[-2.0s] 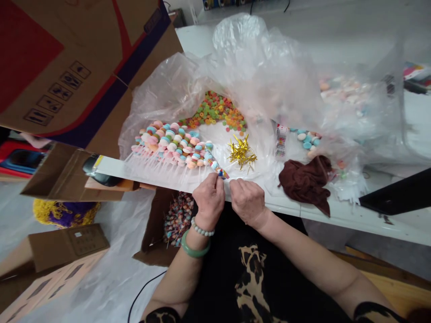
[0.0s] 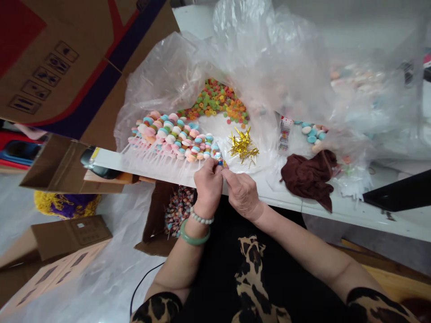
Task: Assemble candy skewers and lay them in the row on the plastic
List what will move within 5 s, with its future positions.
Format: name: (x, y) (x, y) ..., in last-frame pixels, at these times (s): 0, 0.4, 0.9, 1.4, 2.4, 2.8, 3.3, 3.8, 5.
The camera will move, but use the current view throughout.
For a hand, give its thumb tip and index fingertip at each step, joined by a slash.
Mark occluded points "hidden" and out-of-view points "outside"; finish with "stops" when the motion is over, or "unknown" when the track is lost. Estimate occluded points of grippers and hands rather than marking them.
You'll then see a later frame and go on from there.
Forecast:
pastel candy skewer in clear wrapper: (217, 155) (220, 160) (230, 154) (219, 161) (222, 156) (210, 157) (220, 163) (246, 157) (218, 158)
left hand: (219, 167)/(222, 168) (219, 170)/(222, 173) (229, 168)/(232, 174) (232, 169)/(232, 175) (231, 168)/(236, 165) (225, 163)/(227, 167) (236, 174)/(237, 175) (242, 178)/(245, 189) (218, 171)/(219, 179)
right hand: (230, 181)/(220, 171) (238, 178)/(233, 168) (242, 173)/(238, 169) (232, 181)/(232, 181) (230, 177)/(233, 180) (232, 179)/(228, 173) (229, 178)/(232, 183) (237, 164)/(240, 158) (253, 161)/(250, 162)

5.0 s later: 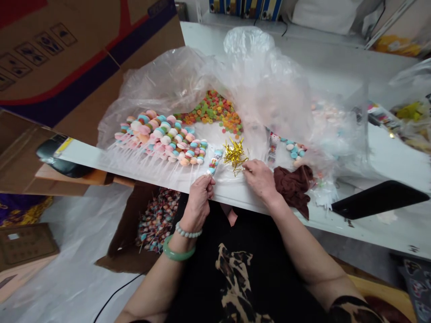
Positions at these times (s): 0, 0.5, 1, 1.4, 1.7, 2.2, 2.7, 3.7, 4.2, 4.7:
pastel candy skewer in clear wrapper: (213, 164) (217, 162) (218, 163) (223, 161) (220, 160) (225, 159) (246, 221) (237, 259) (202, 229) hidden
gold twist tie: hidden (239, 165) (241, 158) (219, 175) (217, 175) (223, 176) (223, 212) hidden hidden hidden
left hand: (213, 176)/(213, 184) (215, 174)/(216, 182) (217, 174)/(218, 183) (224, 177)/(222, 186) (220, 172)/(216, 184) (222, 174)/(222, 183) (229, 214)/(219, 220) (259, 269)/(251, 252) (202, 244)/(202, 238) (159, 211)/(158, 211)
right hand: (245, 169)/(242, 170) (246, 160)/(242, 161) (243, 159)/(244, 160) (223, 177)/(215, 176) (222, 179)/(218, 169) (224, 178)/(226, 179) (227, 216)/(221, 217) unknown

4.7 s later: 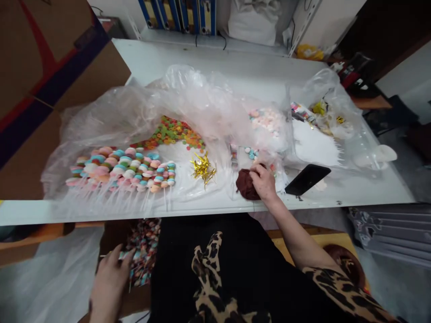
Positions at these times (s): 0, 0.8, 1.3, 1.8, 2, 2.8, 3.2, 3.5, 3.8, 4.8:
clear printed candy wrapper: (234, 159) (234, 159) (234, 159) (234, 159) (234, 159) (236, 153) (241, 153) (223, 189) (191, 197) (145, 219)
left hand: (140, 243)/(139, 243) (199, 202)/(200, 199) (208, 202)/(211, 201) (215, 200)/(217, 200) (220, 201)/(221, 200) (217, 207)/(220, 207) (216, 208)/(219, 208) (219, 199)/(221, 196) (193, 194)/(197, 199) (155, 211)/(158, 213)
right hand: (251, 173)/(247, 173) (236, 168)/(238, 164) (235, 166)/(235, 164) (241, 163)/(239, 164) (236, 163)/(237, 160) (238, 158)/(239, 155) (247, 154)/(245, 155) (224, 191)/(226, 188) (200, 200)/(203, 194) (186, 185)/(187, 186)

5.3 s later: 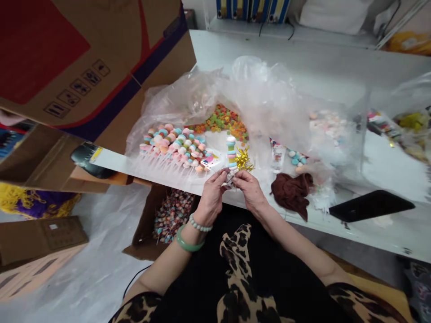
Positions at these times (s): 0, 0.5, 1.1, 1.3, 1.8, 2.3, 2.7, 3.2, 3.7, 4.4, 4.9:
clear printed candy wrapper: (218, 169) (224, 174) (217, 174) (214, 176) (237, 192) (239, 175) (232, 173) (229, 174) (229, 173) (213, 161) (216, 164)
pastel candy skewer: (232, 153) (232, 156) (222, 160) (225, 158) (226, 167) (255, 151) (238, 153) (237, 152) (234, 149) (238, 171) (237, 170)
left hand: (229, 172)/(229, 171) (234, 174)/(229, 179) (213, 163)/(213, 166) (209, 163)/(209, 169) (234, 195)/(229, 194) (239, 174)/(237, 171) (235, 168)/(232, 171) (232, 166)/(225, 174) (229, 165)/(226, 171) (209, 155)/(212, 159) (212, 158)/(212, 162)
right hand: (232, 179)/(235, 182) (236, 185)/(240, 186) (230, 185)/(233, 187) (235, 181)/(238, 183) (233, 184)/(234, 184) (246, 170)/(249, 174) (236, 176)/(243, 180) (237, 171)/(241, 176) (236, 168)/(240, 174) (256, 185)/(250, 185) (255, 187)/(249, 187)

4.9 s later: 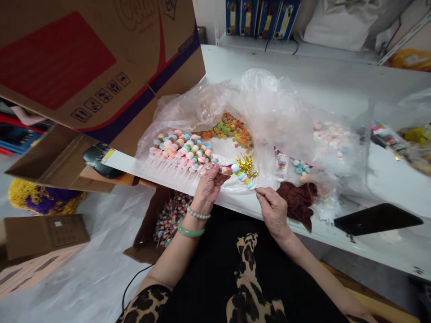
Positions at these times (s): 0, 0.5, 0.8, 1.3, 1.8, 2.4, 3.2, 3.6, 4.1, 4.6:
clear printed candy wrapper: (222, 170) (222, 172) (218, 171) (216, 170) (215, 175) (218, 179) (219, 176) (219, 176) (218, 170) (221, 170)
pastel candy skewer: (242, 177) (240, 179) (234, 181) (233, 182) (230, 186) (229, 187) (230, 182) (225, 184) (227, 178) (229, 179)
left hand: (218, 164)/(218, 168) (221, 167)/(222, 173) (218, 168)/(217, 172) (217, 169)/(216, 172) (217, 171)/(219, 174) (217, 171)/(215, 174) (219, 173)/(221, 179) (224, 176)/(225, 179) (219, 175)/(221, 175) (219, 159)/(226, 161)
right hand: (260, 194)/(253, 193) (253, 195)/(252, 196) (249, 198)/(247, 198) (247, 198)/(245, 199) (246, 199)/(244, 200) (242, 201)/(242, 201) (243, 198)/(244, 197) (238, 199)/(239, 201) (240, 191)/(238, 192) (240, 193)/(241, 193)

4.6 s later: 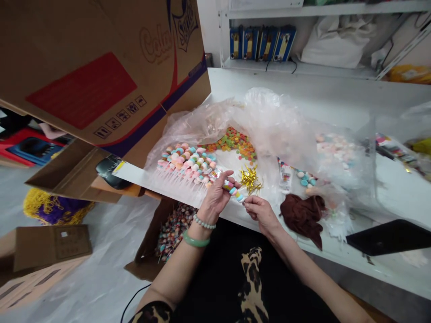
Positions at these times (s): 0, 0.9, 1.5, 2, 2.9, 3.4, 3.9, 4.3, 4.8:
clear printed candy wrapper: (226, 182) (222, 186) (217, 183) (237, 188) (237, 189) (231, 189) (239, 191) (237, 187) (222, 177)
pastel candy skewer: (234, 191) (228, 192) (238, 197) (248, 175) (244, 168) (241, 172) (243, 169) (246, 166) (256, 182)
left hand: (224, 172)/(231, 173) (230, 184)/(234, 183) (211, 172)/(213, 175) (239, 183)/(240, 185) (239, 180)/(237, 182) (230, 176)/(231, 180) (242, 185)/(239, 187) (240, 182)/(239, 188) (217, 175)/(218, 175)
right hand: (244, 205)/(245, 206) (238, 207)/(241, 209) (251, 207)/(252, 210) (242, 193)/(244, 194) (241, 189)/(242, 187) (239, 188)/(239, 191) (242, 188)/(242, 188) (243, 181)/(248, 188) (264, 199)/(264, 207)

